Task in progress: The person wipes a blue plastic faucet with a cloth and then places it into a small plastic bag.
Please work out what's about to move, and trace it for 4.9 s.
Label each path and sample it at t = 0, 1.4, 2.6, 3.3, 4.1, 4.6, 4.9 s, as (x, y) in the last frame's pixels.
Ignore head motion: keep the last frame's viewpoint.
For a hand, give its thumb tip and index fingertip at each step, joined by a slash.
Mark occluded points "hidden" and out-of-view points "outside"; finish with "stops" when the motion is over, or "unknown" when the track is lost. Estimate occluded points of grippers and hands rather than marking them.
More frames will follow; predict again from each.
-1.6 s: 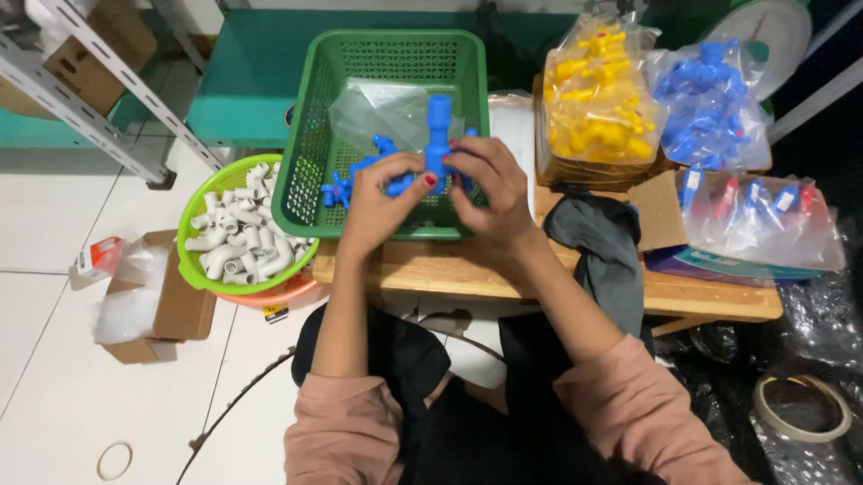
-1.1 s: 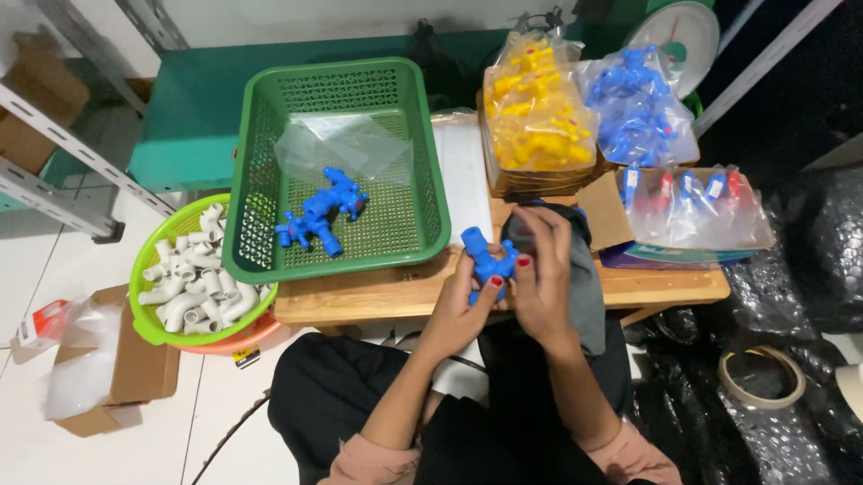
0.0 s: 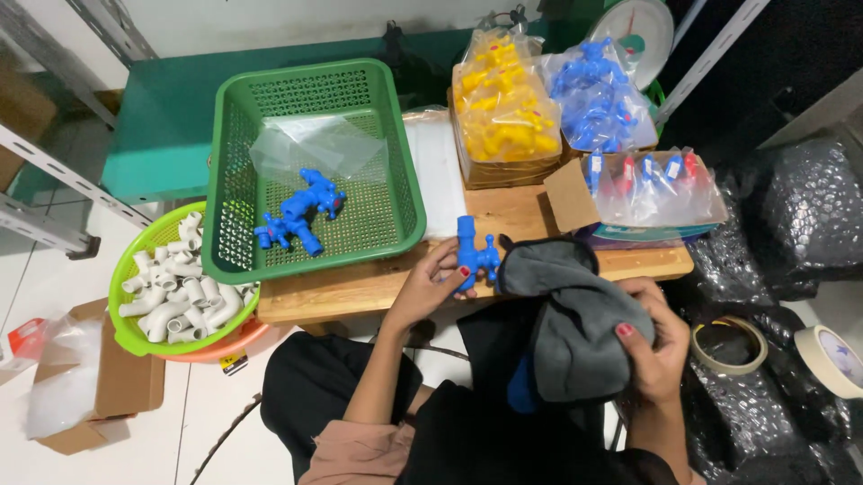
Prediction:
gray and blue cloth: (573, 327) (524, 269) (521, 261) (524, 265) (518, 277) (517, 290) (514, 276)
left hand: (467, 271)/(468, 240) (442, 241)/(453, 236) (472, 241)/(469, 251) (480, 247)/(470, 246) (480, 248)/(474, 242) (495, 271)/(475, 251) (481, 254)/(476, 250)
right hand: (623, 326)/(628, 333) (502, 274)/(510, 237) (485, 287)/(505, 282) (492, 284)/(507, 278) (489, 294)/(518, 276) (520, 259)/(519, 241) (504, 294)/(513, 279)

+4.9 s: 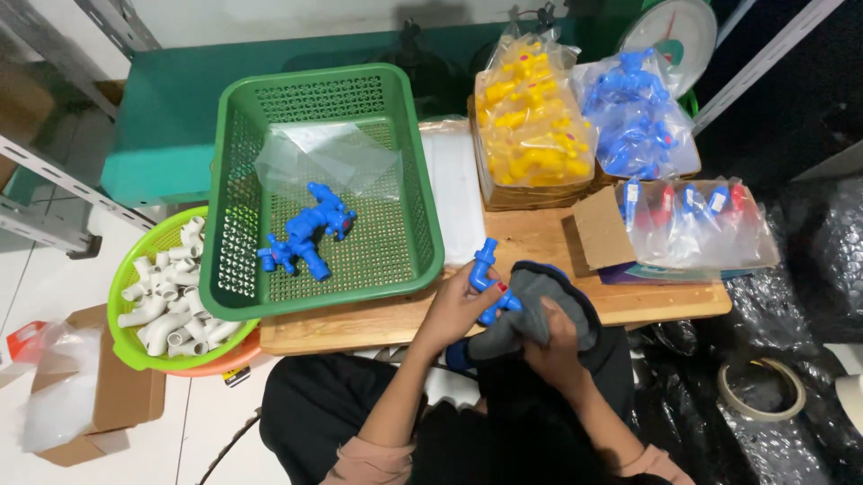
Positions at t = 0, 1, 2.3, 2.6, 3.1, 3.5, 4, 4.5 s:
blue plastic faucet: (491, 286) (488, 331) (482, 325) (479, 341) (485, 327) (484, 331) (477, 347) (497, 320)
gray and blue cloth: (537, 310) (536, 329) (524, 328) (521, 329) (524, 331) (529, 322) (523, 322) (550, 300)
left hand: (503, 286)/(497, 280) (496, 319)/(509, 322) (493, 312)/(496, 325) (498, 329)/(491, 338) (499, 318)/(496, 331) (498, 314)/(505, 322) (494, 322)/(496, 330) (491, 317)/(498, 306)
right hand: (524, 326)/(534, 310) (518, 336)/(523, 295) (522, 319)/(529, 285) (529, 308)/(534, 285) (519, 321)/(521, 298) (535, 276)/(518, 276) (524, 279)/(513, 285) (550, 284)/(547, 273)

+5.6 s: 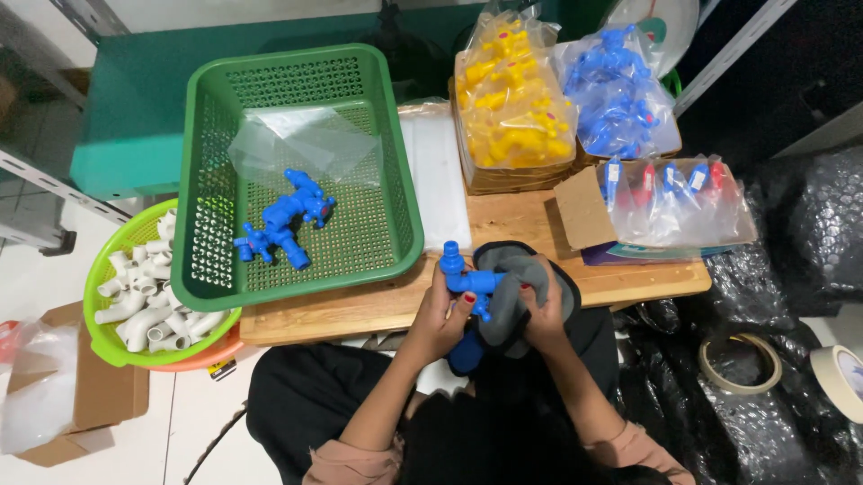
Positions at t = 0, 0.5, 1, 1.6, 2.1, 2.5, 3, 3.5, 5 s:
blue plastic faucet: (469, 282) (464, 276) (470, 291) (491, 268) (471, 296) (462, 289) (469, 273) stops
gray and blue cloth: (514, 296) (509, 299) (540, 284) (519, 288) (539, 275) (504, 302) (500, 301) (504, 296) (506, 296)
left hand: (471, 290)/(468, 267) (466, 289)/(459, 265) (457, 295)/(447, 265) (482, 302)/(478, 254) (450, 293)/(449, 254) (478, 285)/(469, 258) (471, 271)/(468, 248) (484, 288)/(470, 275) (481, 277)/(461, 279)
right hand: (518, 283)/(526, 255) (514, 283)/(525, 273) (544, 260)/(536, 256) (509, 295)/(521, 246) (553, 269)/(545, 256) (486, 318)/(496, 266) (507, 289)/(506, 263) (504, 278)/(501, 259) (499, 277)/(494, 262)

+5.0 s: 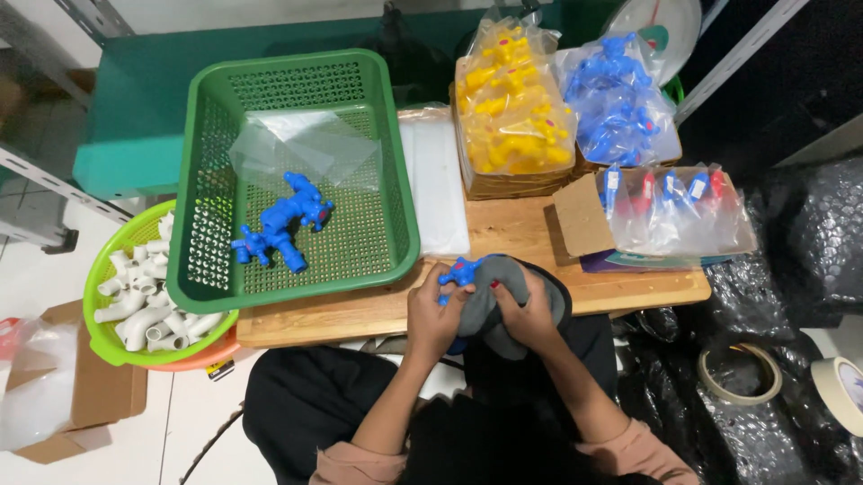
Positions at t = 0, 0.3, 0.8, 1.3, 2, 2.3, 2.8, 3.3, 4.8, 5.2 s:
blue plastic faucet: (460, 276) (460, 270) (462, 270) (491, 269) (497, 263) (481, 263) (485, 269) (475, 265) (479, 282) (483, 272)
gray and blue cloth: (502, 300) (497, 298) (503, 297) (519, 306) (517, 305) (504, 311) (515, 307) (498, 317) stops
left hand: (476, 282)/(456, 284) (474, 274)/(460, 281) (474, 278)/(455, 284) (495, 295)/(447, 247) (484, 251)/(499, 250) (478, 252)/(488, 252) (480, 256)/(493, 258) (481, 245)/(494, 253) (474, 292)/(483, 237) (476, 266)/(487, 229)
right hand: (495, 282)/(490, 266) (494, 288)/(492, 256) (495, 285)/(511, 255) (529, 296)/(534, 271) (511, 280)/(519, 288) (505, 305)/(509, 287) (499, 288)/(504, 291) (497, 316)/(505, 295) (489, 321)/(499, 307) (487, 315)/(501, 299)

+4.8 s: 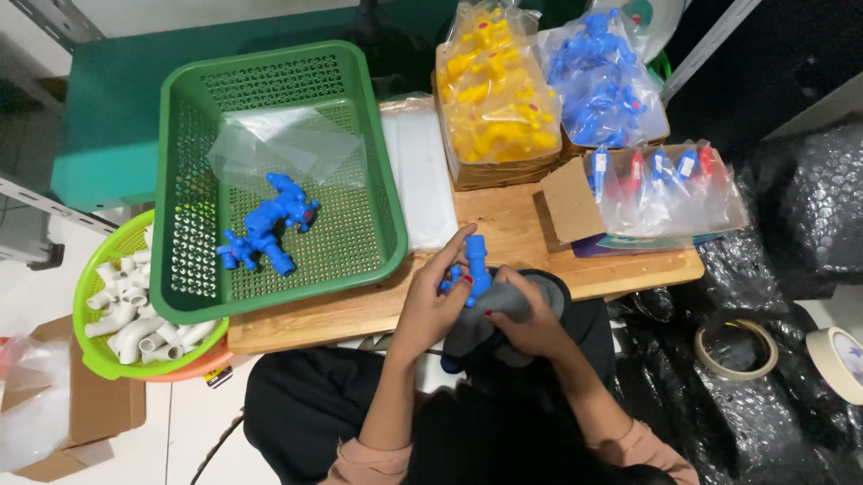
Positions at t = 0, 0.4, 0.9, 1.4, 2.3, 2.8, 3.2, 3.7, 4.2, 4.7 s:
blue plastic faucet: (471, 273) (475, 263) (477, 272) (475, 269) (480, 289) (470, 287) (472, 280) (471, 284) (470, 276) (472, 269)
gray and blue cloth: (495, 315) (493, 312) (495, 320) (492, 314) (502, 319) (515, 296) (519, 289) (514, 284) (511, 276) (505, 289)
left hand: (467, 284)/(473, 228) (467, 258)/(477, 220) (469, 264)/(482, 226) (460, 276)/(478, 228) (482, 293)/(501, 270) (475, 293)/(467, 278) (470, 300)/(471, 278) (484, 310)/(474, 274) (476, 296)/(466, 272) (468, 278)/(464, 268)
right hand: (483, 312)/(493, 297) (482, 306)/(495, 289) (492, 316)/(499, 286) (478, 299)/(490, 289) (498, 311)/(509, 289) (489, 294)/(490, 260) (502, 275)/(495, 248) (507, 280)/(514, 277) (504, 265)/(505, 276) (493, 285)/(499, 243)

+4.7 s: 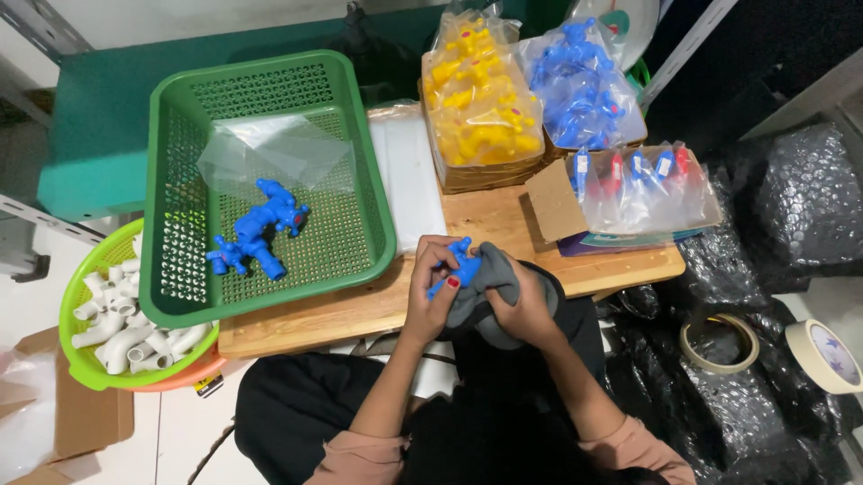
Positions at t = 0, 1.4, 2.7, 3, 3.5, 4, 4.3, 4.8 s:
left hand: (456, 278)/(453, 270) (464, 291)/(477, 258) (443, 274)/(482, 257) (426, 262)/(471, 251) (425, 256)/(468, 245) (427, 255)/(467, 245) (423, 242)/(465, 243) (440, 256)/(469, 216)
right hand: (482, 286)/(487, 245) (473, 287)/(482, 252) (482, 277)/(492, 256) (467, 296)/(482, 257) (470, 290)/(481, 245) (474, 292)/(479, 247) (459, 285)/(480, 251) (486, 264)/(489, 254)

